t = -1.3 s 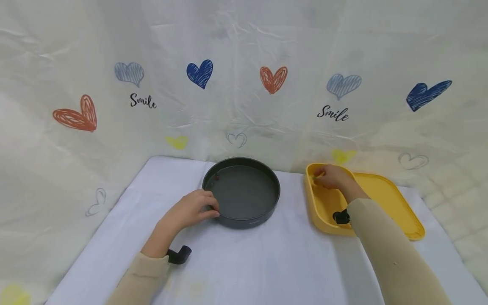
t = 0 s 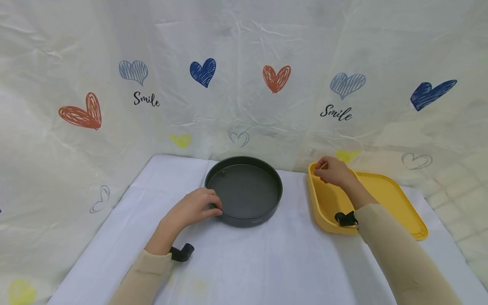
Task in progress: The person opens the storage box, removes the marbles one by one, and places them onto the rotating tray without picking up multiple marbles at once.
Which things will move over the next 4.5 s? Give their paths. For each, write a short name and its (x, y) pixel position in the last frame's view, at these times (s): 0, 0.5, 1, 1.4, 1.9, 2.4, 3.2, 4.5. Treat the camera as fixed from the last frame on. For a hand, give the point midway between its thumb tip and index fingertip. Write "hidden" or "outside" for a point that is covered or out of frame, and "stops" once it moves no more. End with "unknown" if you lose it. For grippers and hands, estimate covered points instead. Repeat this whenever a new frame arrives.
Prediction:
green glass marble: (316, 169) (299, 171) (282, 174) (266, 179) (248, 185) (240, 198) (227, 203) hidden
right hand: (322, 172) (306, 173) (288, 176) (272, 179) (254, 187) (247, 197) (252, 192) (313, 166)

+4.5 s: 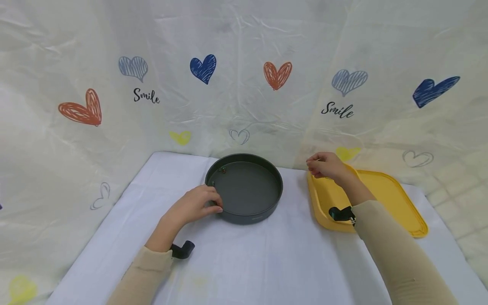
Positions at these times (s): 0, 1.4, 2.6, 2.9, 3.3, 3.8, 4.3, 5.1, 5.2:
green glass marble: hidden hidden hidden hidden (309, 170) (291, 170) (273, 175) (250, 189) (248, 192)
right hand: (314, 164) (330, 178) (323, 176) (323, 172) (317, 170) (299, 170) (282, 175) (258, 191) (257, 194)

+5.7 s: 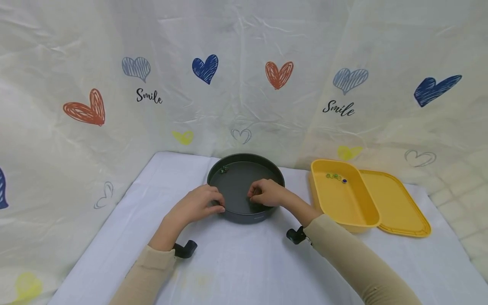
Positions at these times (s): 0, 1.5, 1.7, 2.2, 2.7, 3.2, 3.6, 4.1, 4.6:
green glass marble: (328, 175) hidden hidden hidden hidden hidden hidden (309, 163) (288, 167)
right hand: (257, 200) (311, 167) (319, 166) (330, 168) (332, 175) (330, 179) (328, 170) (316, 161) (294, 168)

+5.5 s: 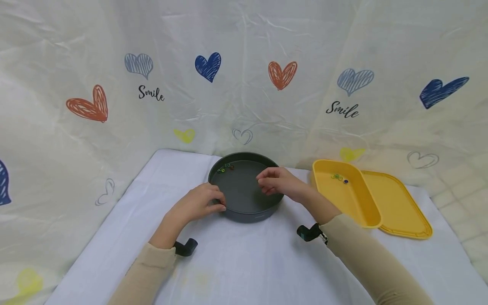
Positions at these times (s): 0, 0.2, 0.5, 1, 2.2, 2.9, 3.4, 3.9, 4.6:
green glass marble: (258, 180) (252, 182) (246, 187) (242, 197) hidden hidden hidden hidden hidden
dark blue marble: (345, 180) (345, 180) (345, 180) (345, 180) hidden hidden hidden hidden (310, 169)
right hand: (265, 181) (259, 184) (253, 189) (249, 198) (313, 169) (345, 175) (343, 184) (341, 179) (316, 166)

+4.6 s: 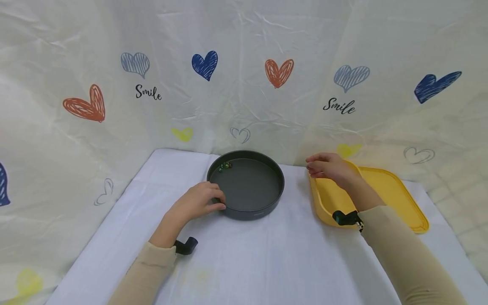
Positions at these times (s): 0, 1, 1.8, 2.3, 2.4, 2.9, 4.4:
dark blue marble: (308, 165) (283, 170) (269, 175) (258, 177) (256, 179) (246, 183) (224, 168)
right hand: (314, 163) (290, 167) (275, 173) (264, 176) (262, 177) (252, 183) (264, 178)

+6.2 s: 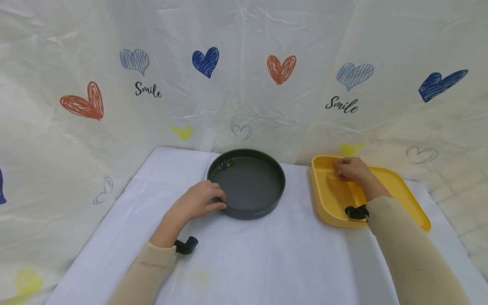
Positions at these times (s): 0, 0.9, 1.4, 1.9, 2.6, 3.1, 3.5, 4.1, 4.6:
clear greenish marble: hidden hidden hidden hidden hidden hidden (306, 166) (284, 169) (270, 174)
right hand: (341, 166) (340, 177) (338, 178) (340, 179) (332, 185) (326, 167) (313, 164) (292, 169) (277, 173)

